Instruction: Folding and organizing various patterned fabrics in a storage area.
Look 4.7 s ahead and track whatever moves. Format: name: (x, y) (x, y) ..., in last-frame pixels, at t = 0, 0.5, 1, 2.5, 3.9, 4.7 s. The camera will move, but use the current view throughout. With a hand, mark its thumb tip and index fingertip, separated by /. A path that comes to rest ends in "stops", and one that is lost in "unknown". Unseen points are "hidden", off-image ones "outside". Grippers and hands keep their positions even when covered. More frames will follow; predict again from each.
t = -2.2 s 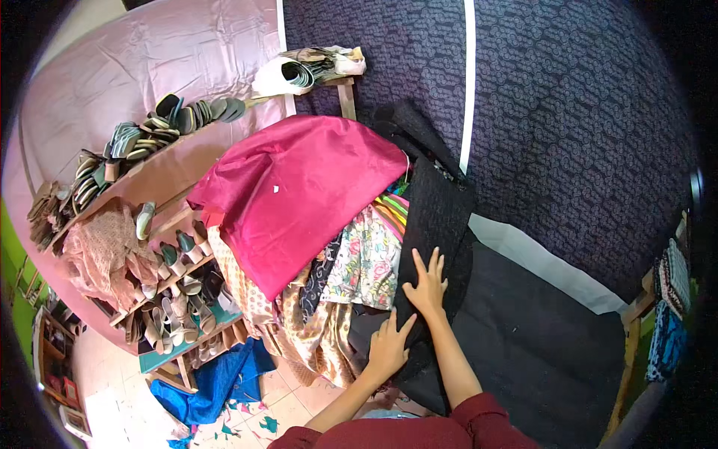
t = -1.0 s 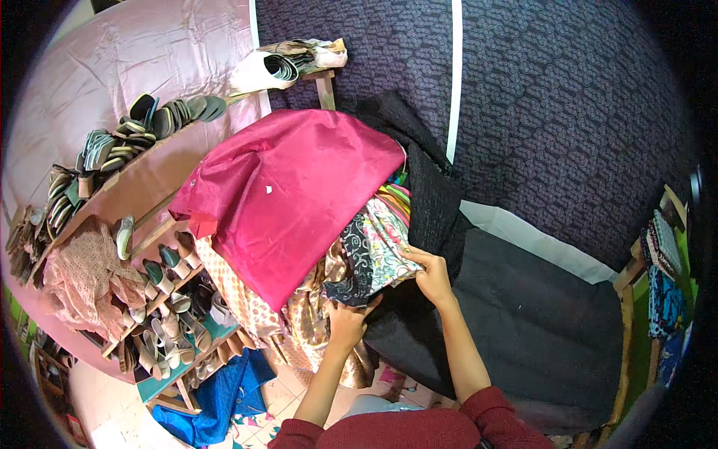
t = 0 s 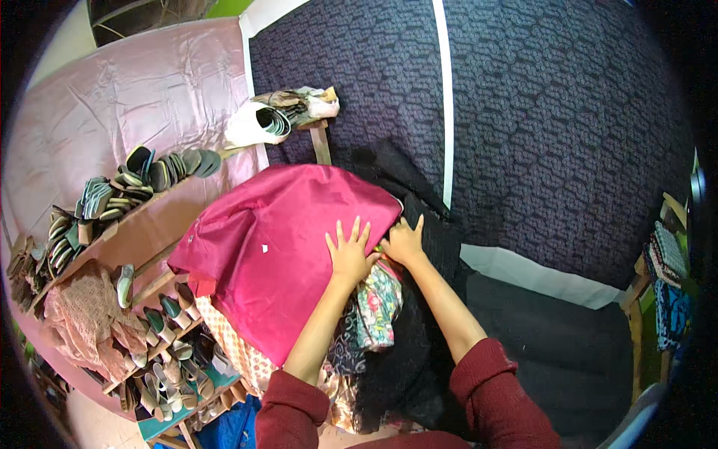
blue floral fabric with green border: (387, 225) (380, 217) (382, 240) (448, 262) (530, 276) (508, 307)
multicolored striped fabric: (389, 260) (389, 260) hidden (371, 281) (472, 294) (452, 317)
magenta satin fabric: (283, 247) (282, 227) (280, 226) (284, 244) stops
left hand: (378, 254)/(367, 224) (353, 193)/(350, 194) (346, 197)/(343, 197) (359, 239)/(354, 221) (346, 222)/(341, 216) (368, 264)/(344, 228)
right hand: (382, 240)/(393, 231) (388, 232)/(384, 220) (367, 284)/(374, 282) (383, 273)/(393, 259) (601, 321)/(601, 306) (452, 263)/(437, 246)

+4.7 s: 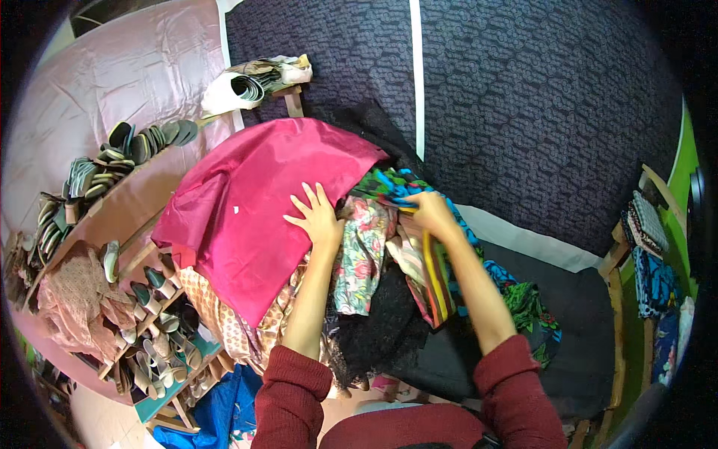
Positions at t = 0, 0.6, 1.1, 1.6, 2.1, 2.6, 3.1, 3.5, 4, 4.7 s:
blue floral fabric with green border: (477, 256) (535, 336) (549, 299) (550, 328) (634, 308) (634, 308) (634, 308) (634, 308) (634, 308) (602, 286)
multicolored striped fabric: (424, 269) (461, 251) (446, 250) (485, 275) (517, 275) (530, 291) (477, 212) (404, 201) (373, 182) (326, 198)
left hand: (341, 220)/(316, 185) (363, 231)/(336, 192) (393, 273)/(413, 250) (369, 267)/(378, 233) (372, 270)/(374, 230) (483, 307)/(508, 269) (364, 153)/(370, 156) (335, 145)/(294, 137) (415, 186)/(413, 185) (321, 175)/(321, 166)
right hand: (422, 216)/(407, 200) (569, 309)/(565, 300) (492, 307)/(506, 250) (543, 330)/(550, 304) (607, 331)/(610, 310) (561, 317)/(553, 307) (557, 310)/(585, 282) (546, 333)/(572, 306) (561, 326)/(582, 297) (570, 329)/(579, 318)

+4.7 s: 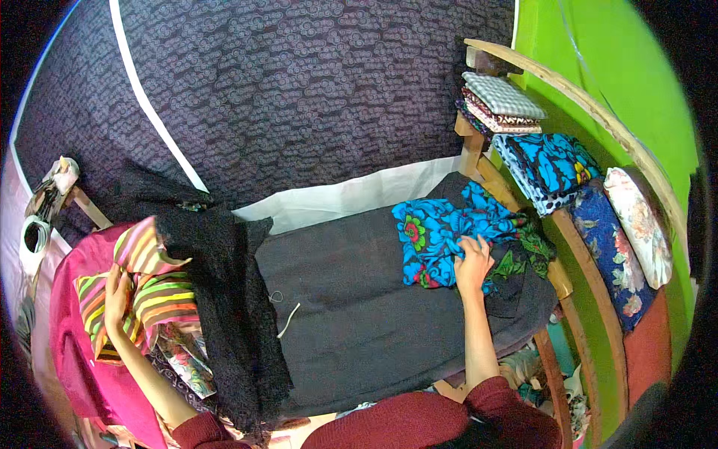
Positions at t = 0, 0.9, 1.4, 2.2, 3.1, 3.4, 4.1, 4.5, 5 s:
blue floral fabric with green border: (454, 233) (331, 310) (367, 377) hidden hidden hidden hidden hidden hidden
left hand: (123, 275)/(121, 264) (271, 314)/(265, 302) (257, 349)/(240, 331) (223, 434)/(215, 415) outside outside unknown
right hand: (458, 259)/(461, 245) (429, 292)/(429, 280) (536, 334)/(532, 332) (554, 402)/(540, 405) outside outside unknown

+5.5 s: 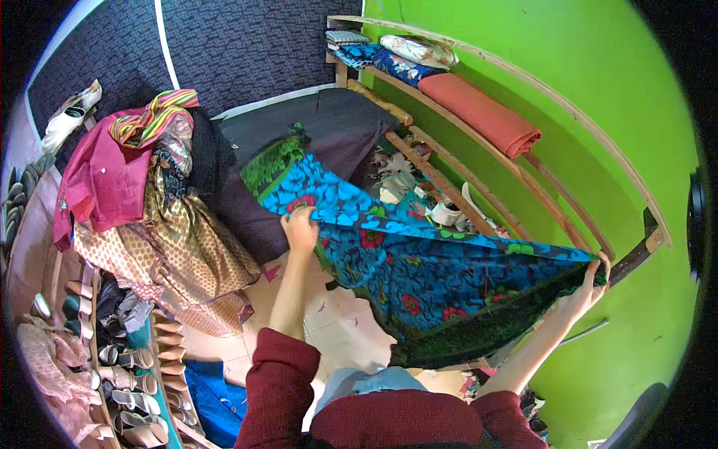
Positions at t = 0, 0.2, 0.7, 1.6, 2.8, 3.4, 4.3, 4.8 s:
blue floral fabric with green border: (409, 264) (418, 262) (365, 274) (276, 266) (268, 265) (264, 280) (281, 261) (283, 298)
left hand: (311, 219)/(314, 207) (320, 196)/(315, 195) (345, 230)/(332, 208) (91, 250)/(96, 259) (109, 267)/(108, 272) (141, 214)/(154, 221) (107, 270)/(105, 274) (149, 251)/(136, 247)
right hand: (598, 259)/(600, 254) (578, 248)/(579, 242) (391, 211)/(389, 198) (418, 207)/(411, 178) (440, 161)/(436, 153) (391, 156)/(383, 151) (449, 160)/(449, 158) (417, 161)/(416, 155)

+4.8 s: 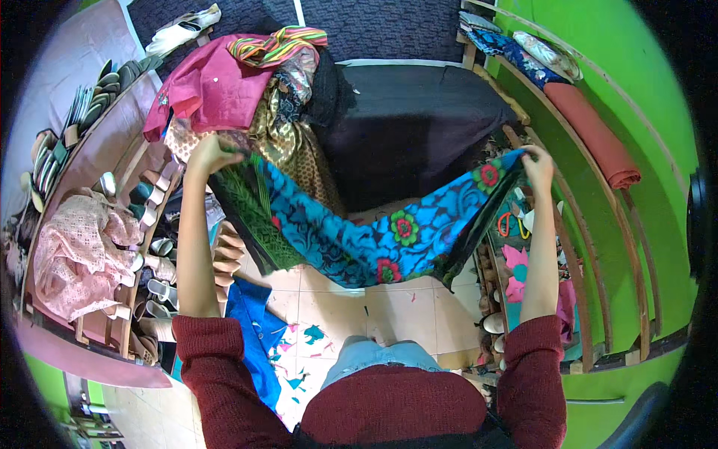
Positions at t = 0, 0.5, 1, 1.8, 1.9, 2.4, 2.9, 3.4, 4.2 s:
blue floral fabric with green border: (365, 241) (372, 259) (394, 251) (399, 275) (398, 276) (396, 274) (390, 284) (386, 281) (388, 292)
left hand: (243, 160)/(229, 153) (292, 167)/(292, 179) (357, 187)/(357, 184) (396, 240)/(393, 233) (393, 241)/(391, 233) (383, 244)/(379, 238) (382, 253)/(382, 246) (354, 233)/(355, 227) (401, 255)/(402, 236)
right hand: (526, 156)/(525, 150) (471, 183)/(473, 184) (448, 196)/(444, 187) (455, 249)/(447, 237) (450, 250)/(445, 239) (455, 246)/(457, 240) (426, 259)/(424, 257) (445, 233)/(440, 239) (398, 265)/(396, 244)

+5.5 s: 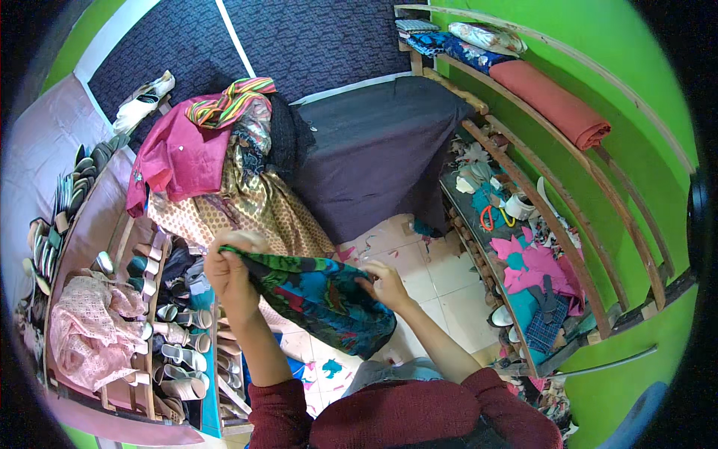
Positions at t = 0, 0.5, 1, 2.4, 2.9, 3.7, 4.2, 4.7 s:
blue floral fabric with green border: (320, 297) (283, 299) (287, 298) (380, 227) (391, 234) (374, 222) (376, 193) (384, 132)
left hand: (225, 249)/(246, 249) (172, 232)/(182, 227) (148, 226)/(161, 227) (224, 180)/(233, 180) (246, 190)/(252, 193) (236, 170)/(241, 171) (256, 156)/(270, 153) (325, 125)/(304, 104)
right hand: (357, 284)/(356, 272) (354, 308)/(346, 301) (355, 303)/(360, 301) (511, 165)/(508, 145) (523, 157)/(520, 150) (498, 131)/(495, 132) (471, 120)/(464, 114) (432, 95)/(448, 58)

